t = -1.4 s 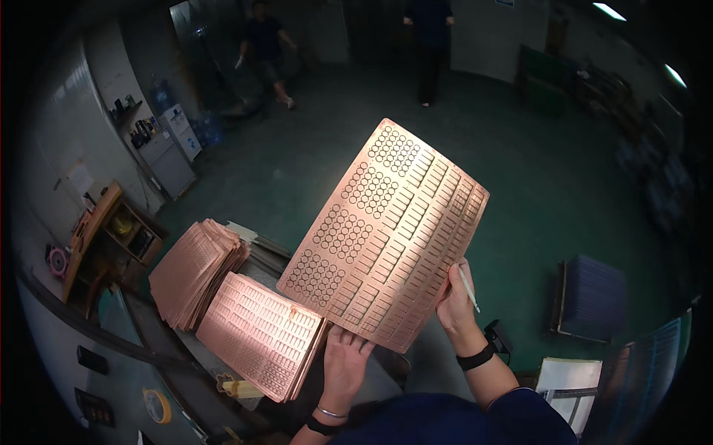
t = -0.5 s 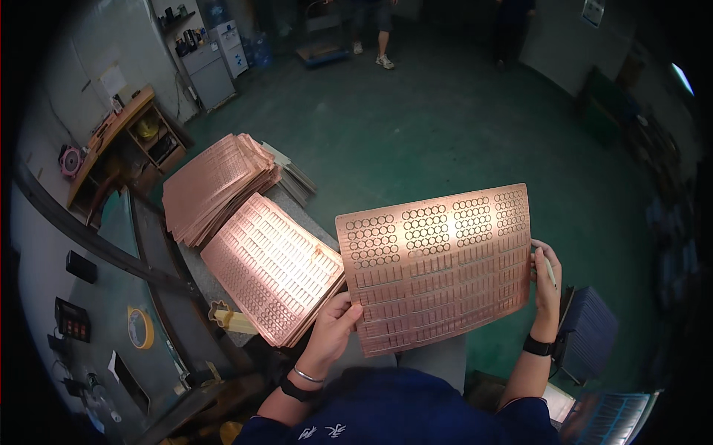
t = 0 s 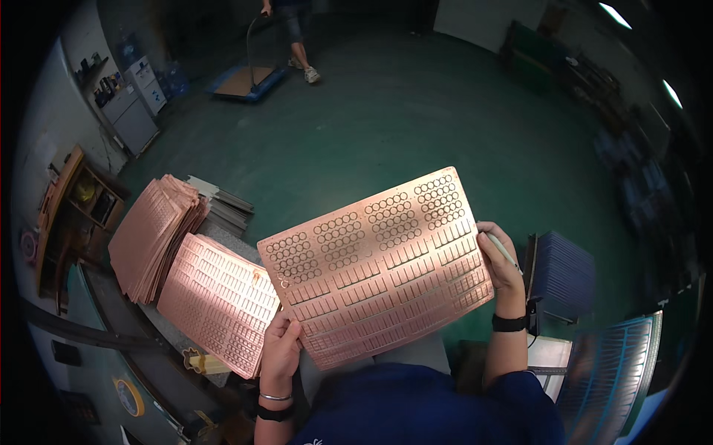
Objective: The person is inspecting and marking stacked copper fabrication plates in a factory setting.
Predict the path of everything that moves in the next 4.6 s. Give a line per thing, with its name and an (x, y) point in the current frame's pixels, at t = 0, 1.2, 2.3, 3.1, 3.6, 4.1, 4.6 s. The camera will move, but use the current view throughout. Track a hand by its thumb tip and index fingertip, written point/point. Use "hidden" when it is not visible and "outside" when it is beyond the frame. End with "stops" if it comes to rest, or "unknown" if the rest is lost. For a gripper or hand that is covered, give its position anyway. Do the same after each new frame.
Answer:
copper plate with cutouts: (377, 267) (443, 286) (410, 300) (386, 215) (349, 197) stops
white pen-shaped craft knife: (504, 253) (546, 340) hidden (438, 244) (356, 243) (289, 291) (309, 284)
left hand: (295, 322)/(301, 311) (353, 287)/(364, 281) (323, 306)/(317, 290) (242, 330)/(240, 318) (211, 360)/(209, 353) (212, 354)/(208, 348) (201, 349)/(194, 339)
right hand: (481, 234)/(473, 229) (549, 316)/(540, 308) (506, 280)/(495, 269) (420, 234)/(416, 226) (344, 239)/(342, 243) (277, 283)/(267, 273) (284, 270)/(275, 255)

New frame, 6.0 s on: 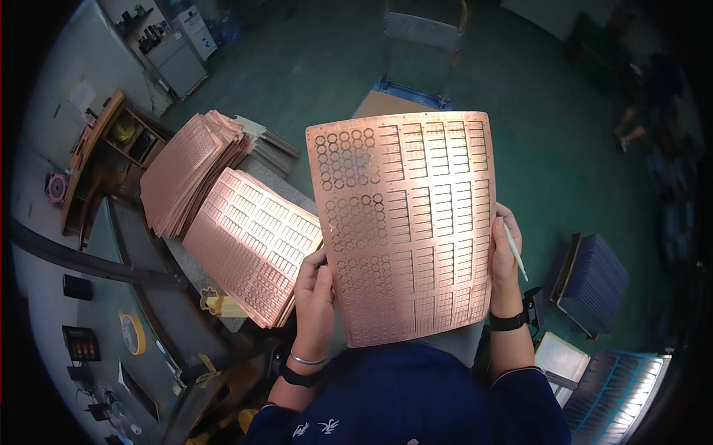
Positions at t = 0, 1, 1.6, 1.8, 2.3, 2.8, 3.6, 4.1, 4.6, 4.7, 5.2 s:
copper plate with cutouts: (405, 227) (468, 225) (434, 239) (430, 236) (428, 235) (420, 242) (421, 190) (431, 257) (433, 261) (434, 259) (432, 271)
white pen-shaped craft knife: (515, 250) (549, 273) (535, 265) (535, 264) (531, 265) (525, 260) (530, 273) (548, 277) (543, 279) (544, 280) (546, 262)
left hand: (323, 267)/(330, 252) (373, 266)/(374, 255) (346, 263)/(353, 242) (346, 263)/(350, 242) (339, 263)/(340, 243) (343, 265)/(350, 242) (364, 295)/(362, 261) (319, 279)/(328, 280) (328, 285)/(333, 288) (329, 285)/(332, 287) (337, 278)/(320, 247)
right hand: (500, 217)/(487, 205) (540, 242)/(535, 233) (523, 236)/(513, 225) (522, 234)/(512, 224) (516, 237)/(510, 224) (513, 233)/(499, 218) (521, 244)/(511, 227) (535, 249)/(522, 242) (536, 251)/(525, 242) (539, 251)/(529, 241) (539, 243)/(532, 220)

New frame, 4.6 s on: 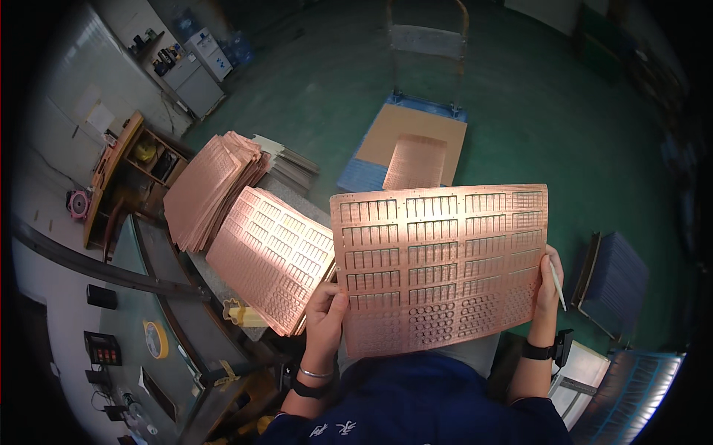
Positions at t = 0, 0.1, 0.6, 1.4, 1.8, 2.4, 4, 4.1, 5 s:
copper plate with cutouts: (441, 268) (443, 266) (440, 278) (435, 265) (430, 270) (431, 184) (409, 156) stops
copper plate with cutouts: (271, 258) (271, 258) (271, 258) (271, 258) (271, 258) (271, 258) (291, 252) (297, 249) (359, 234)
white pen-shaped craft knife: (556, 283) (556, 283) (557, 265) (557, 267) (550, 270) (473, 212) (388, 216) (395, 210) (478, 237)
left hand: (341, 293)/(346, 296) (341, 293)/(345, 295) (348, 286)/(332, 257) (322, 280)/(335, 262) (332, 278)/(340, 261) (313, 293)/(320, 282) (257, 299)/(254, 284) (261, 298)/(258, 283) (296, 291)/(303, 274)
right hand: (547, 254)/(536, 246) (550, 254)/(541, 245) (549, 246)/(542, 223) (551, 241)/(546, 221) (531, 250)/(517, 237) (459, 201)/(462, 193) (365, 208)/(362, 200) (372, 204)/(366, 199) (453, 210)/(442, 203)

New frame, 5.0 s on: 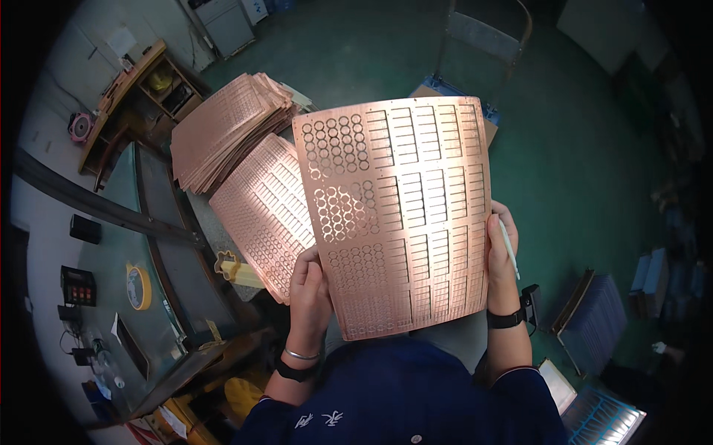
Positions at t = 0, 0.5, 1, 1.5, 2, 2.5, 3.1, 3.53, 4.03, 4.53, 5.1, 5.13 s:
copper plate with cutouts: (398, 215) (405, 224) (418, 232) (425, 237) (425, 233) (437, 239) (437, 199) (457, 256) (457, 258) (449, 261) (451, 250) (451, 250)
white pen-shaped craft knife: (508, 247) (513, 262) (531, 265) (527, 270) (525, 269) (524, 269) (523, 288) (565, 289) (568, 295) (565, 288) (573, 287) (573, 287)
left hand: (314, 263)/(323, 244) (326, 262)/(327, 248) (336, 269)/(333, 252) (331, 265)/(331, 235) (338, 265)/(342, 244) (347, 261)/(357, 242) (357, 282)/(359, 258) (343, 300)/(351, 280) (346, 293)/(349, 270) (333, 279)/(345, 272) (332, 284)/(336, 273) (331, 285)/(335, 273)
right hand: (493, 214)/(481, 203) (502, 233)/(494, 220) (511, 231)/(506, 216) (513, 244)/(507, 227) (513, 244)/(497, 216) (507, 238)/(494, 221) (523, 252)/(511, 230) (558, 258)/(546, 253) (565, 259)/(552, 252) (558, 255)/(549, 248) (567, 255)/(562, 244) (568, 255)/(563, 243)

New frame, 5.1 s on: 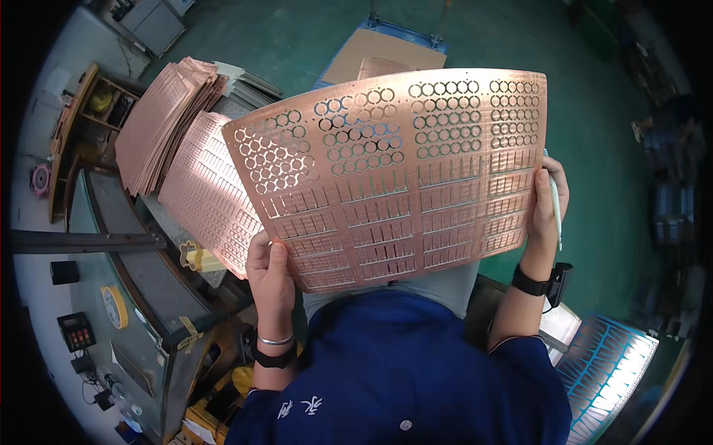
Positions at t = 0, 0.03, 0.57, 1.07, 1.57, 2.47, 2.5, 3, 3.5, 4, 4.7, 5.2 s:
copper plate with cutouts: (393, 180) (393, 181) (392, 179) (384, 172) (394, 203) (390, 203) (391, 204) (391, 212) (391, 219) stops
white pen-shaped craft knife: (555, 206) (555, 206) (556, 203) (554, 204) (558, 204) (546, 208) (546, 208) (564, 198) (470, 195) (476, 203) (475, 201) (478, 198)
left hand: (277, 247)/(279, 234) (277, 248)/(278, 234) (273, 244)/(277, 230) (270, 244)/(272, 233) (279, 242)/(268, 222) (268, 246)/(278, 222) (268, 246)/(278, 222) (280, 245)/(286, 220) (287, 245)/(298, 223) stops
right hand: (541, 170)/(532, 157) (542, 169)/(533, 157) (543, 167)/(535, 154) (537, 167)/(533, 159) (541, 174)/(531, 157) (531, 186)/(529, 173) (532, 186)/(528, 173) (565, 189)/(541, 158) (438, 185)/(438, 175) (450, 197)/(446, 183) (446, 194)/(444, 179) (446, 193)/(442, 178)

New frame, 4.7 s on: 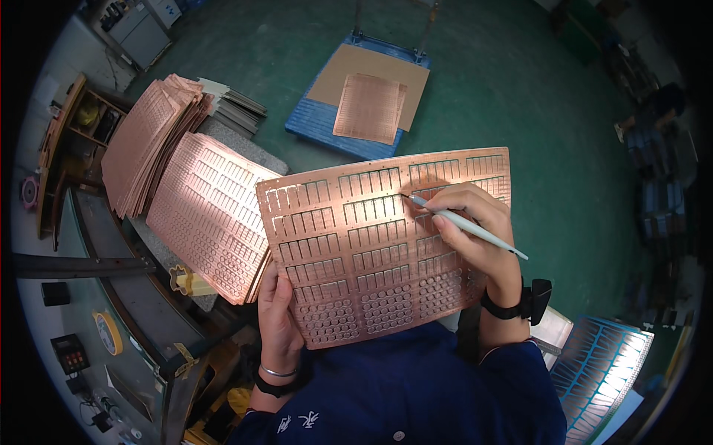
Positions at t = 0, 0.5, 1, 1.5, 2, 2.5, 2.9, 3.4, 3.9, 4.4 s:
white pen-shaped craft knife: (466, 225) (469, 222) (468, 220) (473, 221) (471, 214) (438, 228) (501, 214) (474, 221) (456, 221) (510, 209)
right hand: (437, 219)/(435, 205) (437, 218)/(433, 204) (434, 216)/(429, 205) (437, 218)/(431, 207) (435, 210)/(430, 200) (408, 225)/(400, 217) (480, 205)/(466, 196) (449, 212)/(449, 203) (428, 212)/(427, 205) (491, 198)/(484, 184)

